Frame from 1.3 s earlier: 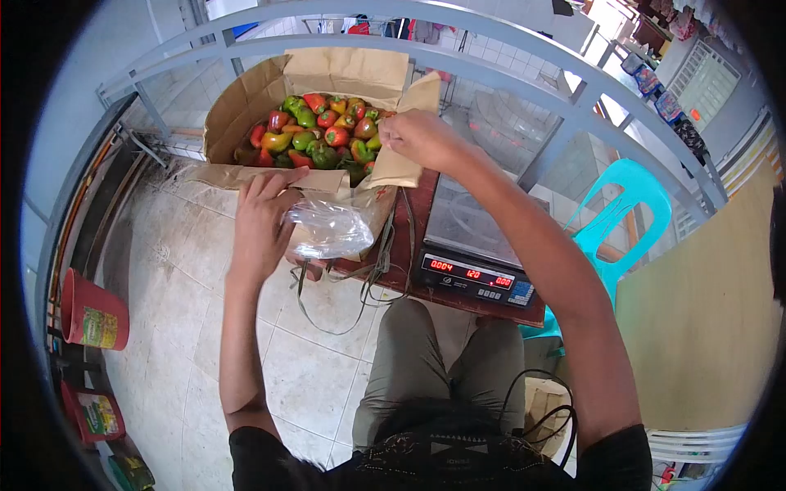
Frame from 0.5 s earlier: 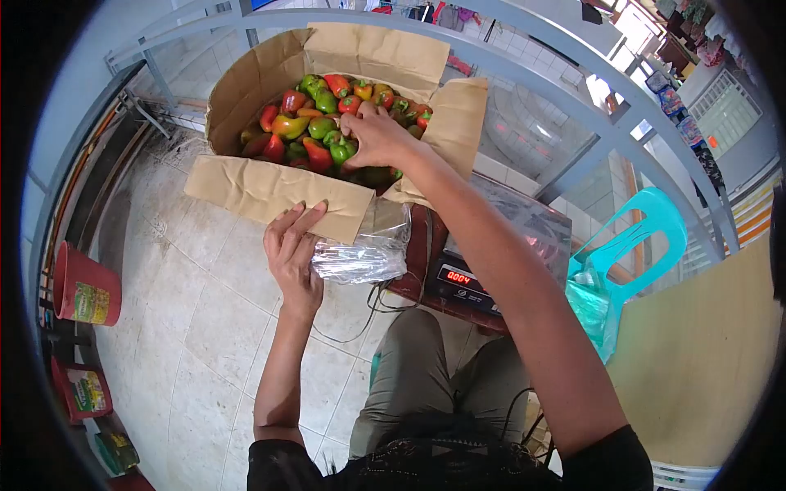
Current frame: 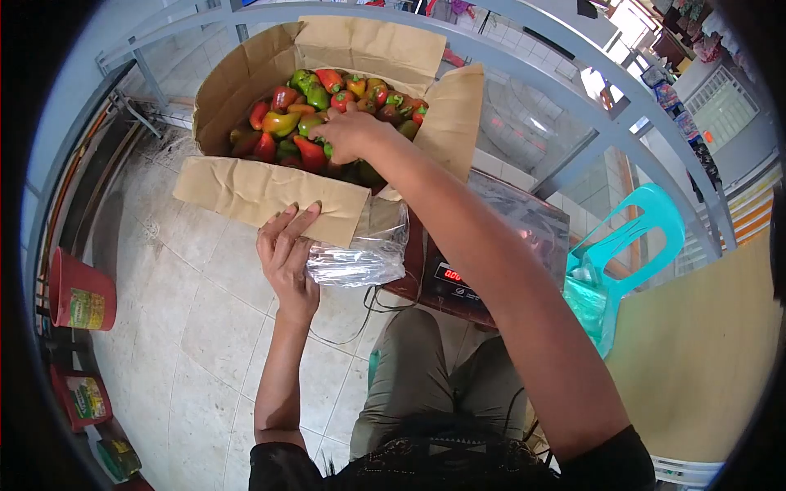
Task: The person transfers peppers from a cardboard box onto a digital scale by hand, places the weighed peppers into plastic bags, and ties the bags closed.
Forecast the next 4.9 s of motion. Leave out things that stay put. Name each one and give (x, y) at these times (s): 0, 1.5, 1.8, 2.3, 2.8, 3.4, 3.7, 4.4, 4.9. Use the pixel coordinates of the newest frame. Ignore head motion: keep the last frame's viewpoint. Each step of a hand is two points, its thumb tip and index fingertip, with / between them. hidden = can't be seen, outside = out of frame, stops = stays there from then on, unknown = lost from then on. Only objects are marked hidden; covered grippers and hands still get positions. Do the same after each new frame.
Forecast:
clear plastic bag: (356, 255) (362, 253) (362, 252) (368, 251) (364, 250) (392, 320) (479, 353) (489, 349) (486, 347)
round green pepper: (332, 149) (562, 185) (536, 232) (532, 230) (514, 232) stops
long green pepper: (312, 125) (556, 209) (532, 247) (526, 256) (531, 256) stops
left hand: (318, 243)/(312, 247) (317, 248)/(319, 235) (322, 249)/(324, 241) (330, 256)/(328, 246) (325, 252)/(327, 239) (355, 348)/(349, 296) (451, 346)/(459, 335) (472, 342)/(476, 334) (471, 341)/(472, 333)
right hand: (335, 166)/(315, 133) (552, 197)/(555, 177) (527, 249)/(544, 224) (524, 242)/(541, 219) (507, 244)/(515, 222) (552, 162)/(544, 148) (453, 90)/(446, 80) (390, 131)/(382, 112) (395, 134)/(380, 114)

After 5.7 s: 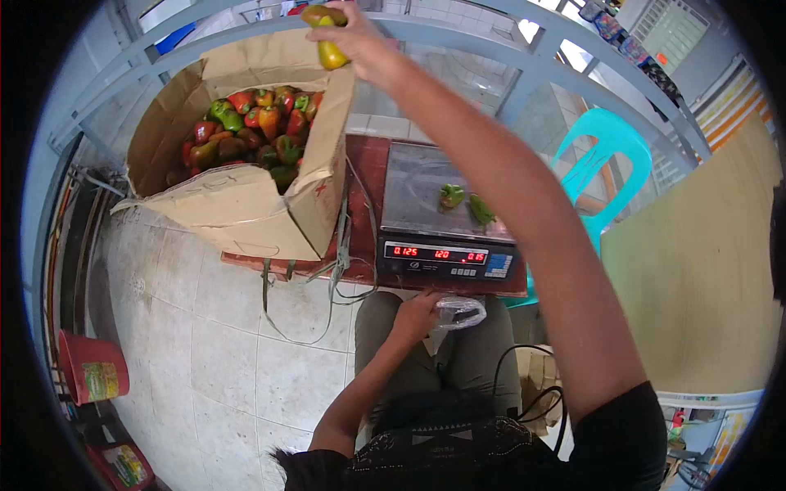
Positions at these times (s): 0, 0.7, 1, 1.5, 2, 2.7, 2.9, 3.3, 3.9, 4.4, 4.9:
clear plastic bag: (458, 313) (465, 314) (463, 313) (464, 313) (463, 313) (456, 309) (456, 300) (468, 292) (450, 261) (462, 264) (477, 282)
long green pepper: (480, 210) (480, 210) (480, 210) (480, 210) (480, 210) (480, 210) (480, 210) (480, 210) (479, 204) (525, 217) (486, 297)
red pepper: (491, 193) (491, 193) (491, 193) (491, 193) (491, 193) (491, 193) (491, 193) (491, 193) (484, 191) (524, 199) hidden
brownish green pepper: (323, 16) (455, 162) (454, 172) (461, 173) stops
yellow-orange pepper: (332, 54) (455, 169) (463, 172) (477, 179) (484, 154) (275, 121) (275, 121) (275, 121) (275, 121) hidden hidden
left hand: (438, 308)/(440, 297) (444, 308)/(446, 300) (442, 308)/(445, 298) (443, 307)/(445, 298) (442, 309)/(445, 297) (434, 305)/(438, 293) (434, 297)/(436, 287) (437, 292)/(438, 284) (425, 278)/(420, 270) (435, 273)/(433, 263) (482, 301)/(486, 292)
right hand: (300, 41)/(319, 10) (457, 179)/(454, 151) (465, 189)/(452, 166) (470, 182)/(470, 172) (472, 153)/(471, 152) (378, 84)/(373, 71) (476, 260)/(466, 237) (485, 287)/(486, 276) (474, 216)/(490, 181) (519, 221)/(520, 193) (486, 286)/(469, 279)

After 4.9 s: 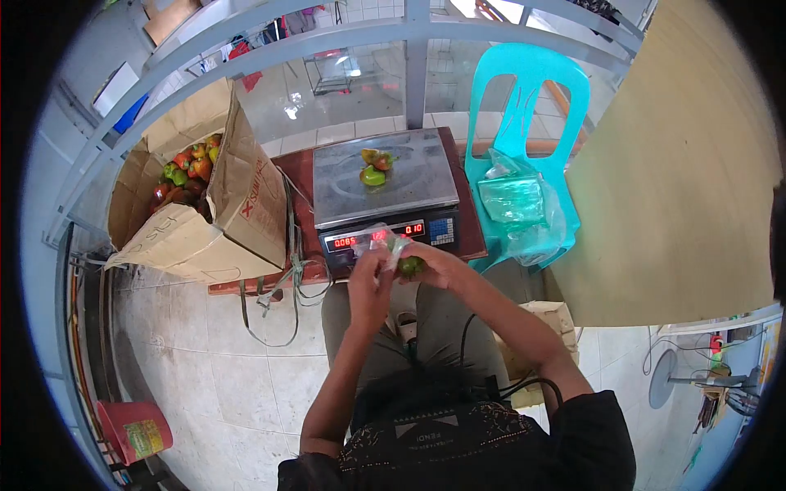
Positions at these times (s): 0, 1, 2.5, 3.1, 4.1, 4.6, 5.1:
clear plastic bag: (386, 250) (364, 264) (353, 276) (376, 274) (383, 270) (431, 272) (447, 280)
round green pepper: (372, 177) (368, 176) (361, 274) (384, 274) (390, 266) hidden hidden
long green pepper: (409, 264) (352, 272) hidden (385, 296) (385, 294) (424, 291) (438, 298)
red pepper: hidden hidden hidden (403, 280) (397, 258) hidden hidden
left hand: (389, 267)/(389, 258) (328, 271)/(339, 283) (344, 279)/(343, 278) (334, 252)/(338, 249) (363, 231)/(372, 241) (427, 241)/(428, 252) (449, 233)/(450, 246)
right hand: (400, 253)/(389, 250) (366, 181)/(359, 152) (360, 271)/(347, 264) (373, 262)/(385, 252) (405, 253)/(413, 240) (447, 285)/(454, 281) (448, 295)/(441, 283)

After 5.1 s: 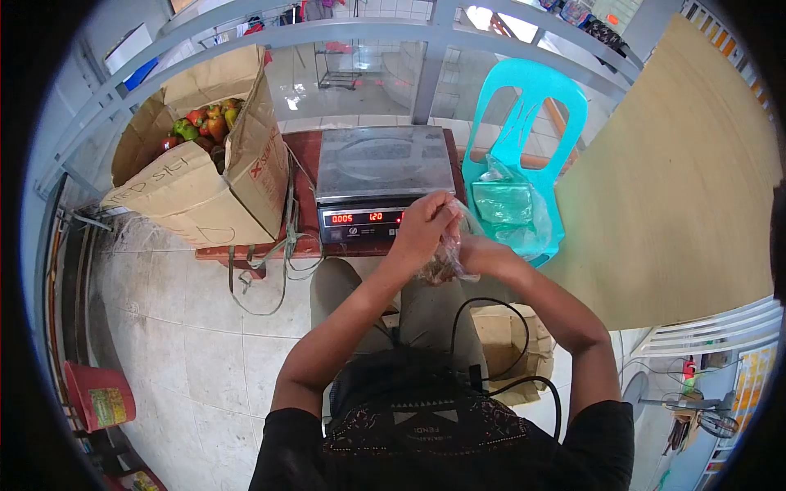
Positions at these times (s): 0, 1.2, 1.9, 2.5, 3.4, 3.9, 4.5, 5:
clear plastic bag: (445, 252) (379, 233) (384, 213) (420, 181) (390, 197) (404, 217) (375, 188) (394, 234)
round green pepper: hidden (389, 246) (399, 231) (407, 220) (399, 230) (410, 249) (390, 222) (389, 250)
long green pepper: (435, 268) (369, 246) (385, 240) (392, 228) (374, 233) (401, 254) (384, 232) hidden
left hand: (454, 206)/(452, 218) (350, 196)/(358, 200) (384, 224)/(371, 171) (432, 154)/(447, 168) (390, 213)/(385, 163) (413, 201)/(414, 221) (391, 180)/(392, 194) (396, 239)/(397, 226)
right hand: (443, 268)/(437, 257) (387, 231)/(388, 223) (394, 181)/(398, 172) (420, 226)/(410, 194) (383, 183)/(375, 163) (390, 136)/(387, 150) (411, 237)/(399, 212) (424, 210)/(424, 202)

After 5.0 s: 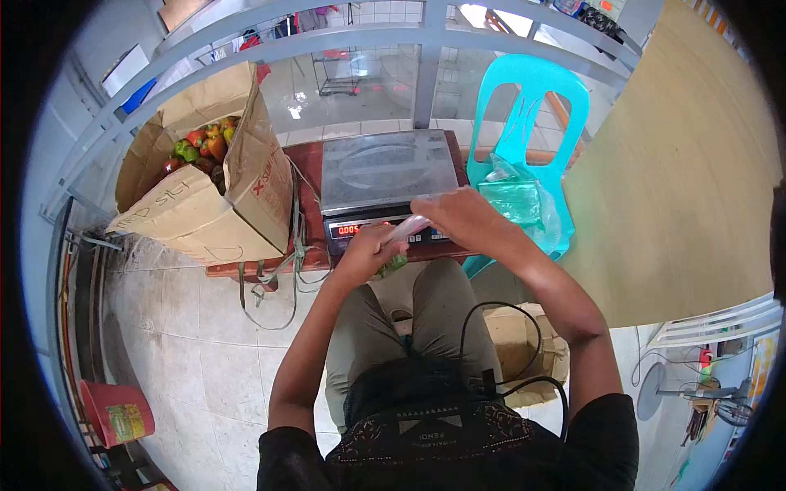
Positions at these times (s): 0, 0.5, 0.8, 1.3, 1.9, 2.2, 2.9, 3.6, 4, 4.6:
clear plastic bag: (398, 245) (390, 248) (399, 241) (386, 262) (435, 218) (414, 225) (441, 261) (437, 204) (436, 263) (423, 264)
round green pepper: (394, 261) (389, 256) (388, 260) (387, 266) (436, 200) (411, 210) (459, 257) (446, 210) (455, 256) (407, 273)
long green pepper: hidden hidden hidden hidden (443, 223) (422, 221) hidden hidden hidden hidden
red pepper: hidden hidden hidden hidden (464, 201) hidden hidden (428, 228) (419, 281) (433, 275)
brownish green pepper: hidden hidden hidden hidden (421, 239) (415, 240) (420, 282) (435, 187) hidden hidden
left hand: (401, 249)/(401, 237) (383, 250)/(389, 232) (384, 245)/(387, 231) (387, 259)/(392, 245) (415, 178)/(419, 185) (392, 203)/(390, 214) (447, 248)/(446, 234) (406, 189)/(402, 185) (433, 242)/(433, 231) (403, 251)/(402, 240)
right hand: (426, 220)/(426, 212) (445, 237)/(453, 229) (447, 240)/(432, 197) (420, 258)/(423, 258) (431, 212)/(428, 194) (401, 252)/(401, 264) (455, 212)/(448, 210) (415, 227)/(404, 241) (454, 208)/(452, 201) (426, 238)/(433, 234)

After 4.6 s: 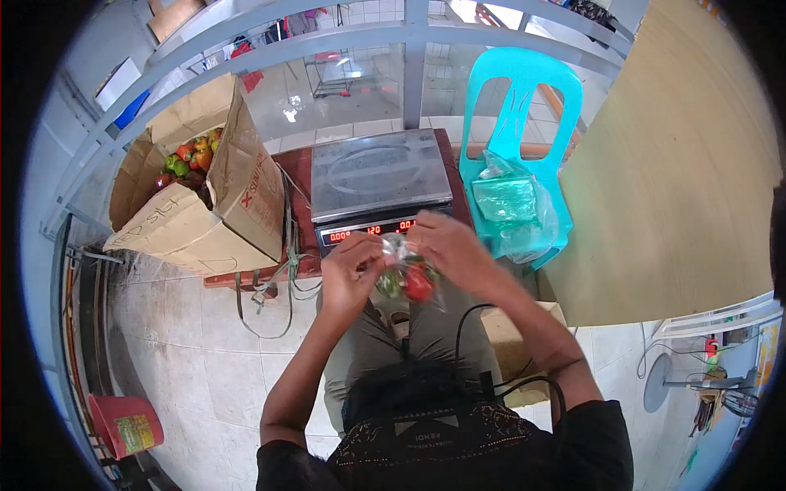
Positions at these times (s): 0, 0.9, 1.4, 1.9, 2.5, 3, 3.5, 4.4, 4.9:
clear plastic bag: (408, 273) (410, 268) (421, 212) (401, 253) (402, 243) (403, 278) (404, 262) (440, 292) (441, 301)
round green pepper: (392, 282) (416, 228) (428, 202) hidden hidden hidden hidden hidden hidden
red pepper: (419, 284) (427, 246) (430, 228) (416, 270) (408, 248) (414, 291) hidden hidden (444, 306)
brownish green pepper: hidden (408, 287) (409, 188) (397, 257) hidden hidden hidden hidden hidden
left hand: (387, 260)/(385, 249) (412, 260)/(410, 250) (393, 216)/(390, 217) (393, 229)/(389, 230) (388, 214)/(383, 212) (395, 265)/(391, 259) (412, 283)/(409, 260) (435, 278)/(427, 260) (429, 278)/(423, 265)
right hand: (409, 246)/(417, 242) (427, 250)/(426, 241) (396, 231)/(388, 241) (403, 231)/(404, 232) (395, 210)/(398, 210) (403, 254)/(405, 252) (416, 257)/(417, 249) (442, 274)/(448, 269) (439, 277)/(444, 267)

